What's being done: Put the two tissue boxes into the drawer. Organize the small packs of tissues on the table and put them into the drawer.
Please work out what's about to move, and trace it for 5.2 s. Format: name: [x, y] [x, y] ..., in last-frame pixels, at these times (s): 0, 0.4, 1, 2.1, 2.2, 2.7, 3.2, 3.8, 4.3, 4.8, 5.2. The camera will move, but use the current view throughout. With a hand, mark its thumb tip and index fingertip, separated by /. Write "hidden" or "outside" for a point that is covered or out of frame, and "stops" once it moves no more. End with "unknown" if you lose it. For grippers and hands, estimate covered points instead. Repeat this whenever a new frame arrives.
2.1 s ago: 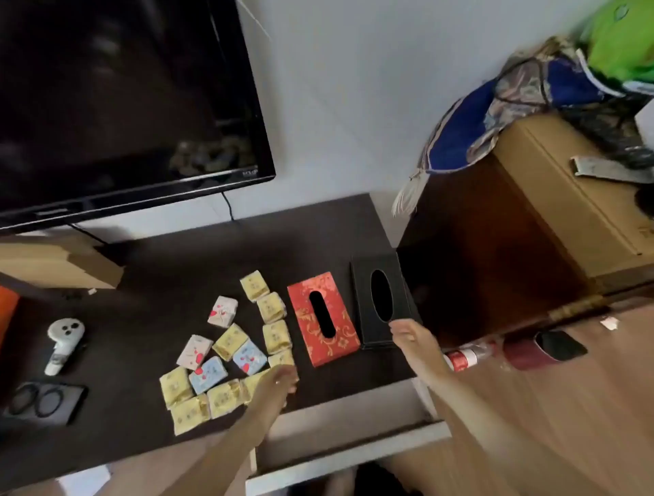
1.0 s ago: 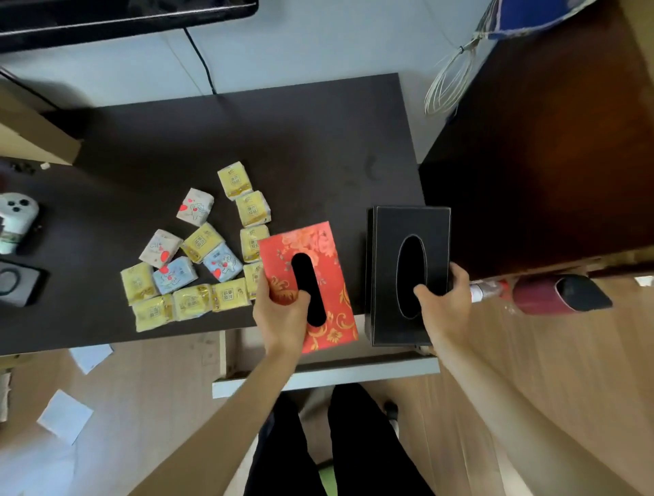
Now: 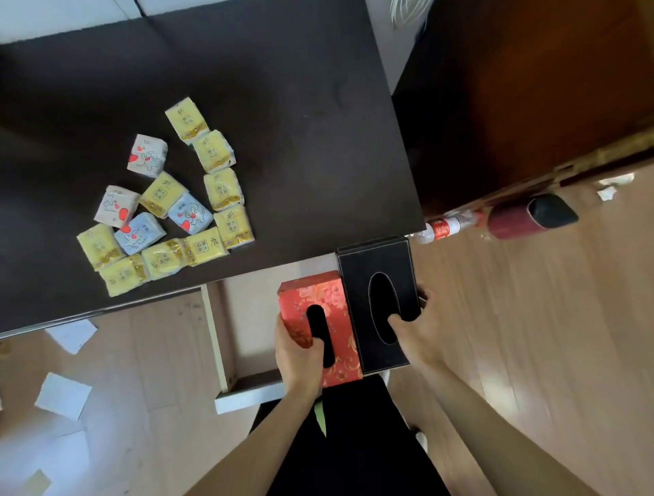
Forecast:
red floral tissue box: [321, 331] [326, 343] [320, 340] [331, 340] stops
black leather tissue box: [381, 306] [380, 318] [369, 315] [382, 302] stops
yellow tissue pack: [234, 226] [234, 226] [234, 226] [234, 226] [234, 226] [236, 227] [257, 267] [269, 299] [273, 299] [275, 298] [278, 313]
yellow tissue pack: [205, 245] [205, 245] [205, 245] [205, 245] [205, 245] [213, 247] [210, 282] [257, 302] [253, 305] [257, 308] [256, 316]
left hand: [316, 337]/[294, 311] [320, 346]/[297, 324] [312, 343]/[296, 332] [258, 311]/[266, 303] [227, 292]/[235, 283] [211, 253]/[197, 225] [213, 284]/[195, 272] [255, 299]/[240, 286] [250, 322]/[254, 291] [259, 324]/[255, 295] [262, 324]/[250, 289]
right hand: [390, 317]/[410, 288] [391, 327]/[409, 303] [382, 326]/[402, 305] [322, 281]/[319, 279] [290, 257]/[286, 257] [231, 223]/[252, 213] [255, 261]/[262, 235] [270, 289]/[272, 283] [282, 321]/[270, 289] [288, 310]/[272, 287] [265, 318]/[258, 285]

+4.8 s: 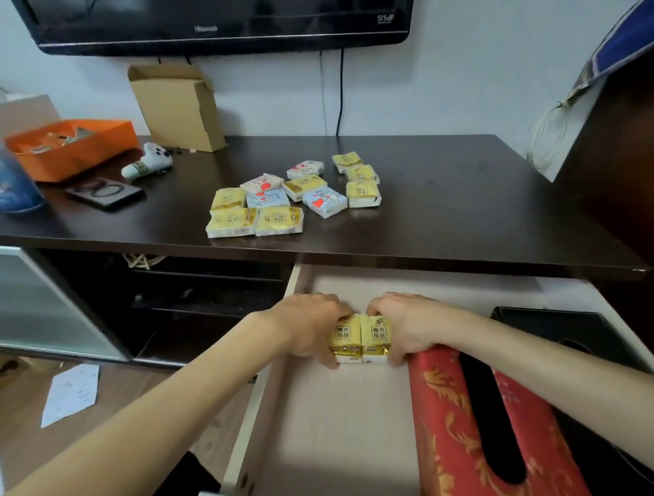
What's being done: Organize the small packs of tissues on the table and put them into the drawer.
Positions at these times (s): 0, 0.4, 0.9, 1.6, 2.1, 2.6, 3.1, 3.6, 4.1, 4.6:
yellow tissue pack: [279, 220] [279, 220] [291, 221] [309, 232] [334, 367] [343, 403] [337, 401] [342, 386] stops
yellow tissue pack: [363, 193] [363, 193] [363, 194] [379, 215] [385, 368] [381, 396] [386, 401] [385, 391] stops
yellow tissue pack: [232, 222] [232, 222] [232, 222] [232, 222] [232, 222] [232, 222] [232, 222] [232, 222] [232, 222] [188, 225]
left hand: [339, 366]/[349, 321] [351, 352]/[350, 297] [302, 231]/[297, 217] [320, 249]/[307, 208] [338, 402]/[343, 346] [345, 437]/[344, 387] [336, 407]/[348, 336] [341, 392]/[346, 337] [271, 246]/[272, 223] [197, 233]/[183, 237]
right hand: [392, 366]/[374, 325] [363, 333]/[363, 294] [373, 197]/[364, 177] [374, 234]/[378, 190] [383, 414]/[380, 354] [365, 426]/[380, 390] [376, 409]/[384, 346] [378, 389]/[389, 346] [333, 246]/[330, 246] [227, 194]/[225, 189]

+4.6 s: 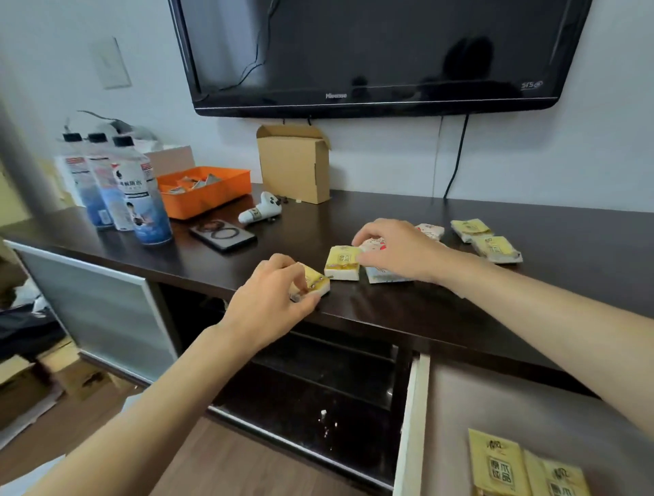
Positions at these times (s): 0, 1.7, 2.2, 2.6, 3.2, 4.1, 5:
yellow tissue pack: [310, 282] hidden outside outside outside stops
yellow tissue pack: [343, 262] hidden outside outside outside stops
yellow tissue pack: [437, 253] [437, 253] [437, 253] [437, 253] [437, 253] [437, 253] [468, 270]
yellow tissue pack: [497, 248] [497, 248] [497, 248] [497, 248] [497, 248] [497, 248] [562, 291]

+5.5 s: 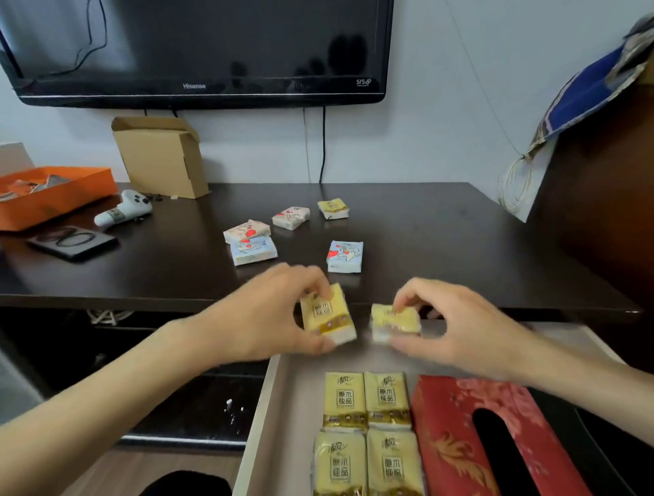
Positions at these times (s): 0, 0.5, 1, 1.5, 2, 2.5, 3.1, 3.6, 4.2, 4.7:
yellow tissue pack: [328, 314] [342, 385] stops
yellow tissue pack: [394, 321] [384, 383] stops
pink cartoon tissue pack: [246, 231] [246, 231] [246, 231] [246, 231] [218, 233] [200, 253] [231, 313] [345, 466] [340, 458] [340, 458]
pink cartoon tissue pack: [291, 217] [291, 217] [291, 217] [291, 217] [286, 216] [295, 234] [343, 299] [393, 455] stops
left hand: [333, 348]/[328, 300] [342, 420]/[357, 368] [356, 393]/[355, 342] [251, 221]/[255, 223] [217, 230]/[217, 242] [206, 256]/[205, 250] [238, 337]/[247, 279] [348, 492]/[363, 422] [344, 431]/[343, 396] [269, 262]/[264, 247]
right hand: [387, 339]/[398, 314] [370, 409]/[377, 371] [371, 358]/[384, 363] [313, 221]/[309, 222] [282, 221]/[287, 212] [293, 244]/[294, 235] [341, 332]/[338, 282] outside/[387, 436] [367, 414]/[374, 401] [338, 272]/[344, 245]

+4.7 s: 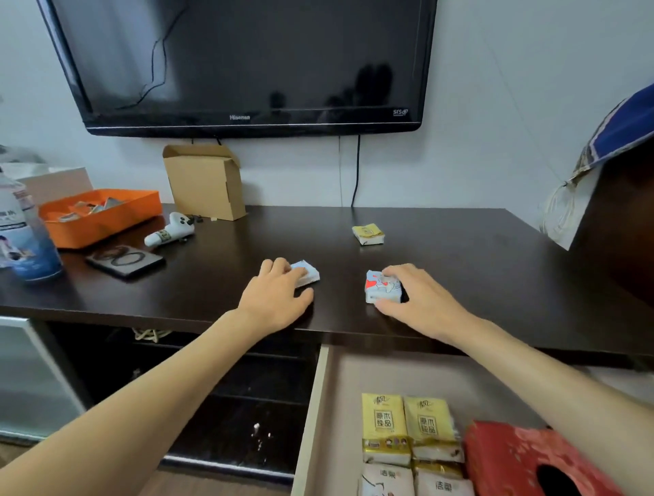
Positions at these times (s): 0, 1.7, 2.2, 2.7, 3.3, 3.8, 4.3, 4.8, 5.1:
yellow tissue pack: [368, 234] [368, 234] [368, 234] [368, 234] [365, 231] [383, 257] [433, 411] [438, 439] [457, 478]
blue cartoon tissue pack: [302, 273] outside outside outside stops
blue cartoon tissue pack: [382, 287] hidden hidden outside stops
left hand: [309, 289]/[303, 273] outside outside outside [340, 276]/[341, 275] [383, 387]/[387, 377] [389, 445]/[389, 417] [398, 448]/[393, 410] outside

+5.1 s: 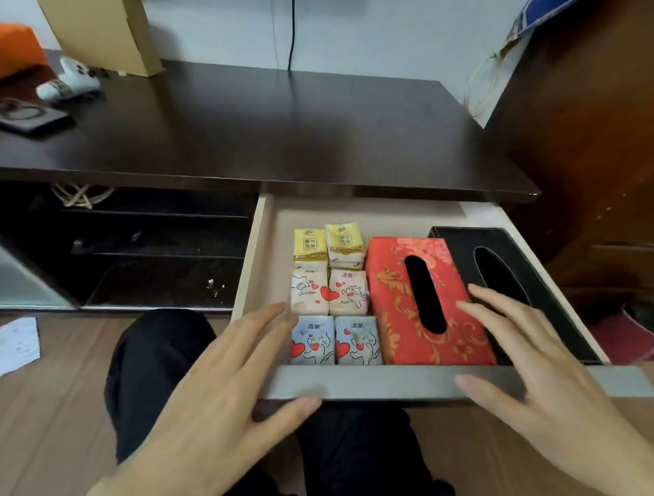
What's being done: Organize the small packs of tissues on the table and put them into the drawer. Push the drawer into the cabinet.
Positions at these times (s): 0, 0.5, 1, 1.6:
drawer with silver-edged front: [409, 297] [411, 267] [386, 237] [370, 239]
left hand: [314, 402]/[302, 322] [324, 311]/[284, 232] [290, 284]/[256, 228] [301, 255]/[275, 212]
right hand: [458, 381]/[449, 306] [431, 303]/[469, 246] [433, 276]/[468, 240] [412, 250]/[454, 219]

